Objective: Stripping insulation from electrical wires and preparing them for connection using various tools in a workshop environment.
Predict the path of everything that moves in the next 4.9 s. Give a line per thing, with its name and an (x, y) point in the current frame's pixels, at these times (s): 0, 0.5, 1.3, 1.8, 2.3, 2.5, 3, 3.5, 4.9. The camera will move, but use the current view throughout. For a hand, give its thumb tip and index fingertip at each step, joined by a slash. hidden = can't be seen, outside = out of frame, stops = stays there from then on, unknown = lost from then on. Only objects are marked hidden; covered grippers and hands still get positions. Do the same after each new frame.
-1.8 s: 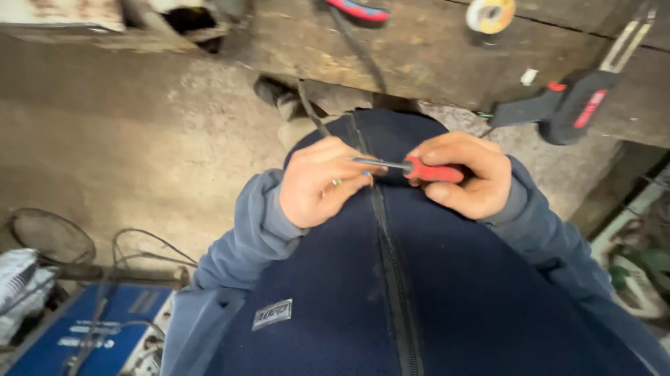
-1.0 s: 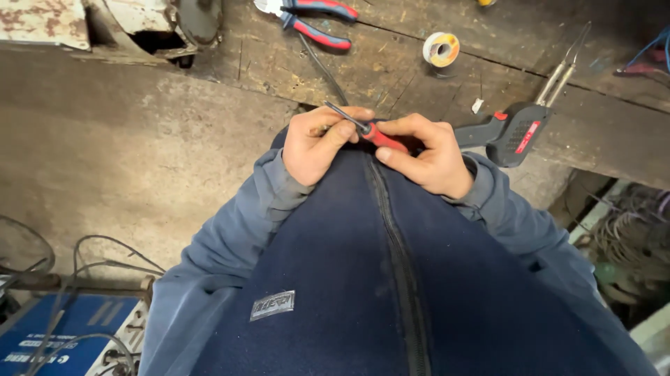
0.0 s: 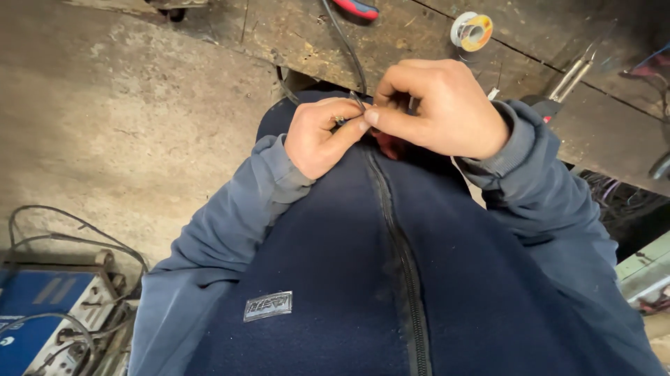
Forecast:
black cable with stripped colored wires: (339, 119) (342, 119) (344, 118) (342, 119) (349, 122) (352, 123) (348, 122) (353, 128) (356, 131)
left hand: (366, 123)/(364, 120) (369, 123)/(366, 125) (371, 125)/(371, 129) (367, 123)/(371, 127) (374, 127)/(375, 126) (375, 128)/(374, 127) (374, 131)/(376, 138) (374, 136)/(377, 139) (374, 136)/(372, 127)
right hand: (371, 117)/(386, 103) (380, 120)/(382, 106) (395, 120)/(379, 113) (394, 123)/(383, 105) (390, 123)/(388, 128) (390, 127)/(388, 130) (397, 120)/(383, 106) (397, 121)/(397, 127) (412, 131)/(392, 123)

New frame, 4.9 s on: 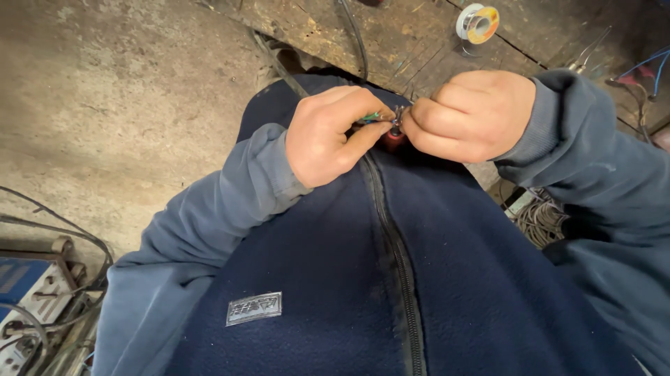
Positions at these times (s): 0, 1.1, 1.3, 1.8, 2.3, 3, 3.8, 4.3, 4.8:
red-handled screwdriver: (396, 132) (403, 128) (402, 126) (400, 107) (393, 98) (431, 49) (443, 43) stops
black cable with stripped colored wires: (367, 119) (381, 126) (382, 123) (375, 113) (369, 105) (358, 95) (360, 99) (364, 87) (363, 90)
left hand: (385, 125)/(385, 116) (384, 126)/(393, 115) (386, 124)/(390, 114) (386, 116)/(386, 110) (384, 109)/(383, 99) (365, 101)/(378, 93) (360, 83)/(361, 74) (364, 85)/(364, 77) (362, 84)/(365, 85)
right hand: (423, 123)/(406, 112) (417, 110)/(414, 125) (414, 114)/(411, 119) (428, 113)/(412, 103) (384, 117)/(384, 82) (421, 66)/(435, 50) (390, 102)/(392, 86) (392, 86)/(391, 86) (420, 58)/(401, 39)

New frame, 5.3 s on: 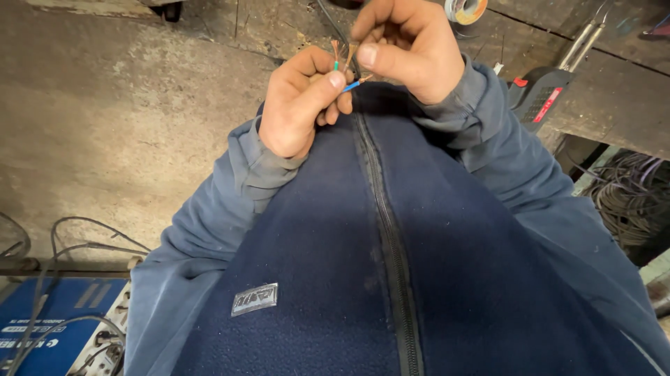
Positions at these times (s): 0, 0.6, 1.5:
left hand: (337, 74)/(342, 79) (344, 81)/(347, 60) (340, 76)/(350, 64)

